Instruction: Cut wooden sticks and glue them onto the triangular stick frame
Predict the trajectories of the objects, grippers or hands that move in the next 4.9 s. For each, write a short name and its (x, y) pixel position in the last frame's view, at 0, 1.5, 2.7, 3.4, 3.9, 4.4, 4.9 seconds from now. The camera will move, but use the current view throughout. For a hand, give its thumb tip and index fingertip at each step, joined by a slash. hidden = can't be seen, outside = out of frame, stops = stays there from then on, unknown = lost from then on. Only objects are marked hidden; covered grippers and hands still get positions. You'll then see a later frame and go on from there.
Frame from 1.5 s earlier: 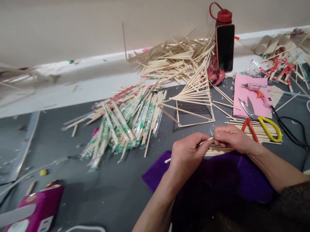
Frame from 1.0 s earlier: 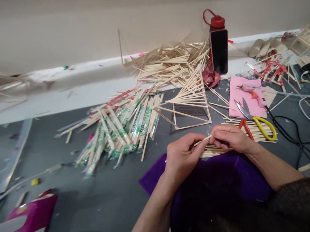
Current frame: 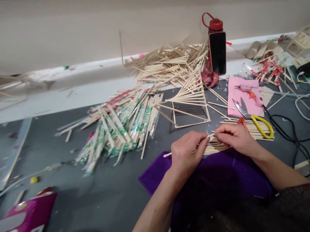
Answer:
scissors with red and yellow handles: (248, 117) (233, 127) (206, 139) (208, 138) (212, 139) (213, 138) (215, 140)
wooden stick: (207, 137) (181, 135) (185, 132) (196, 135) (197, 135) (193, 136) (196, 136)
left hand: (207, 137)/(207, 139) (188, 129)/(192, 128) (183, 136)/(190, 133) (195, 137)/(201, 136) (193, 138)/(201, 144) (191, 136)/(197, 137) (195, 138)/(200, 145)
right hand: (216, 136)/(215, 141) (241, 152)/(226, 121) (212, 158)/(205, 132) (208, 156)/(202, 130) (215, 147)/(205, 131) (215, 147)/(207, 130) (219, 146)/(207, 132)

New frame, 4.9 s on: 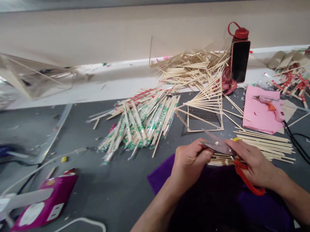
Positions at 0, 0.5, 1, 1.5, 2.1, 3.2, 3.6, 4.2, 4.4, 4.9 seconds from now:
scissors with red and yellow handles: (232, 153) (233, 156) (232, 152) (232, 152) (237, 159) (236, 156) (238, 159) (233, 154) (234, 155) (238, 161)
wooden stick: (211, 146) (215, 151) (210, 145) (212, 142) (215, 151) (212, 147) (214, 153) (210, 143) (211, 144) (214, 154)
left hand: (210, 148)/(214, 155) (218, 157)/(213, 160) (209, 146)/(212, 149) (209, 142)/(211, 147) (216, 159)/(212, 165) (213, 151)/(213, 158) (217, 161)/(210, 161) (206, 144)/(212, 145) (207, 146)/(214, 150) (214, 163)/(211, 163)
right hand: (234, 159)/(223, 142) (237, 161)/(224, 146) (234, 159)/(226, 141) (232, 161)/(226, 142) (241, 163)/(229, 148) (241, 162)/(228, 144) (242, 163)/(226, 148) (234, 164)/(226, 144) (237, 163)/(227, 145) (242, 163)/(228, 150)

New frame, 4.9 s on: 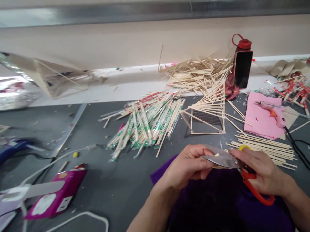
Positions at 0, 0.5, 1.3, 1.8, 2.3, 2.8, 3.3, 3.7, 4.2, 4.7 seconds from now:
scissors with red and yellow handles: (238, 164) (236, 155) (240, 161) (236, 157) (239, 161) (238, 164) (237, 163) (237, 158) (239, 162) (240, 168)
wooden stick: (216, 155) (213, 144) (216, 152) (215, 147) (225, 154) (225, 159) (223, 157) (220, 151) (225, 156) (223, 160)
left hand: (215, 163)/(212, 164) (208, 146)/(212, 147) (216, 160)/(212, 163) (211, 151)/(217, 154) (219, 161)/(228, 162) (228, 165)/(223, 167) (225, 165)/(221, 165) (220, 158)/(222, 156) (223, 162)/(223, 168) (228, 167)/(220, 174)
right hand: (242, 166)/(229, 152) (238, 165)/(230, 147) (242, 165)/(232, 154) (231, 172)/(229, 147) (233, 184)/(230, 149) (233, 193)/(229, 153) (232, 188)/(229, 152) (232, 179)/(230, 148) (234, 189)/(230, 152) (238, 196)/(231, 156)

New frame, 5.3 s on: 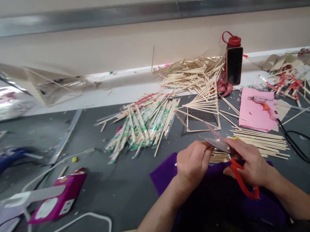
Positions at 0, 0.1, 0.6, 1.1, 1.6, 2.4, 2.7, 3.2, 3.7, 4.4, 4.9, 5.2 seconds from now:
scissors with red and yellow handles: (229, 153) (228, 152) (230, 153) (233, 159) (229, 152) (233, 157) (235, 154) (262, 127) (261, 132) stops
wooden stick: (212, 146) (211, 146) (213, 147) (216, 155) (212, 143) (214, 153) (210, 152) (205, 144) (193, 163) (192, 156) (195, 148) (198, 156)
left hand: (208, 146)/(212, 147) (208, 146)/(212, 147) (213, 153)/(213, 158) (218, 161)/(212, 169) (207, 146)/(211, 149) (215, 163)/(211, 164) (209, 154)/(211, 163) (209, 145)/(209, 149) (205, 145)/(210, 143) (196, 132)/(198, 133) (191, 143)/(193, 146) (188, 158)/(183, 145)
right hand: (224, 167)/(222, 140) (224, 168)/(221, 142) (227, 176)/(223, 144) (232, 185)/(224, 149) (224, 167)/(222, 142) (232, 180)/(226, 149) (233, 170)/(227, 146) (257, 134)/(266, 118) (260, 140)/(264, 131) (204, 169)/(188, 174) (201, 157)/(196, 160) (203, 156)/(204, 160)

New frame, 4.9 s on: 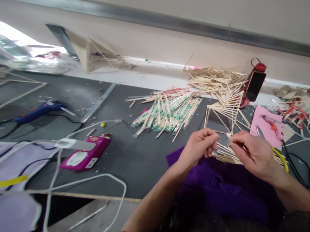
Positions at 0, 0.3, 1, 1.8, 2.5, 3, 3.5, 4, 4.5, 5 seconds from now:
wooden stick: (229, 138) (228, 145) (235, 153) (238, 152) (237, 147) (229, 153) (227, 152) (228, 154) (228, 154) (231, 147)
pink hot glue gun: (274, 125) (274, 125) (274, 125) (274, 125) (274, 125) (274, 125) (274, 125) (273, 126) (295, 116) (285, 106)
left hand: (221, 135)/(219, 139) (224, 143)/(217, 134) (219, 129)/(216, 132) (217, 142)/(222, 142) (241, 149)/(233, 144) (233, 151)/(230, 151) (231, 149)/(229, 150) (232, 150)/(229, 151) (232, 150)/(230, 151) (236, 145)/(232, 147)
right hand: (233, 145)/(229, 147) (231, 147)/(229, 151) (223, 142)/(225, 148) (232, 143)/(230, 148) (235, 142)/(234, 145) (278, 138)/(281, 133) (276, 136)/(277, 136) (274, 130)/(278, 133) (297, 118)/(291, 123) (288, 113)/(272, 110)

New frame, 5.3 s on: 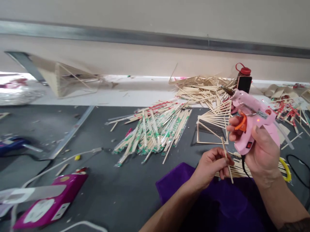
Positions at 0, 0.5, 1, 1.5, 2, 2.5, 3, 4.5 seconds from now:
wooden stick: (227, 160) (236, 135) (249, 93) (240, 113) (234, 117) stops
pink hot glue gun: (252, 113) (275, 103) (291, 99) (297, 96) (288, 102) (281, 104) (280, 103) (275, 103)
left hand: (232, 159)/(228, 160) (241, 133)/(242, 133) (253, 83)/(254, 89) (245, 111)/(245, 114) (239, 112)/(239, 106) (238, 111)/(238, 109) stops
right hand: (252, 122)/(237, 119) (283, 118)/(270, 102) (296, 115)/(281, 101) (299, 110)/(284, 96) (283, 114)/(270, 115) (273, 115)/(265, 119) (271, 114)/(266, 122) (268, 113)/(264, 127)

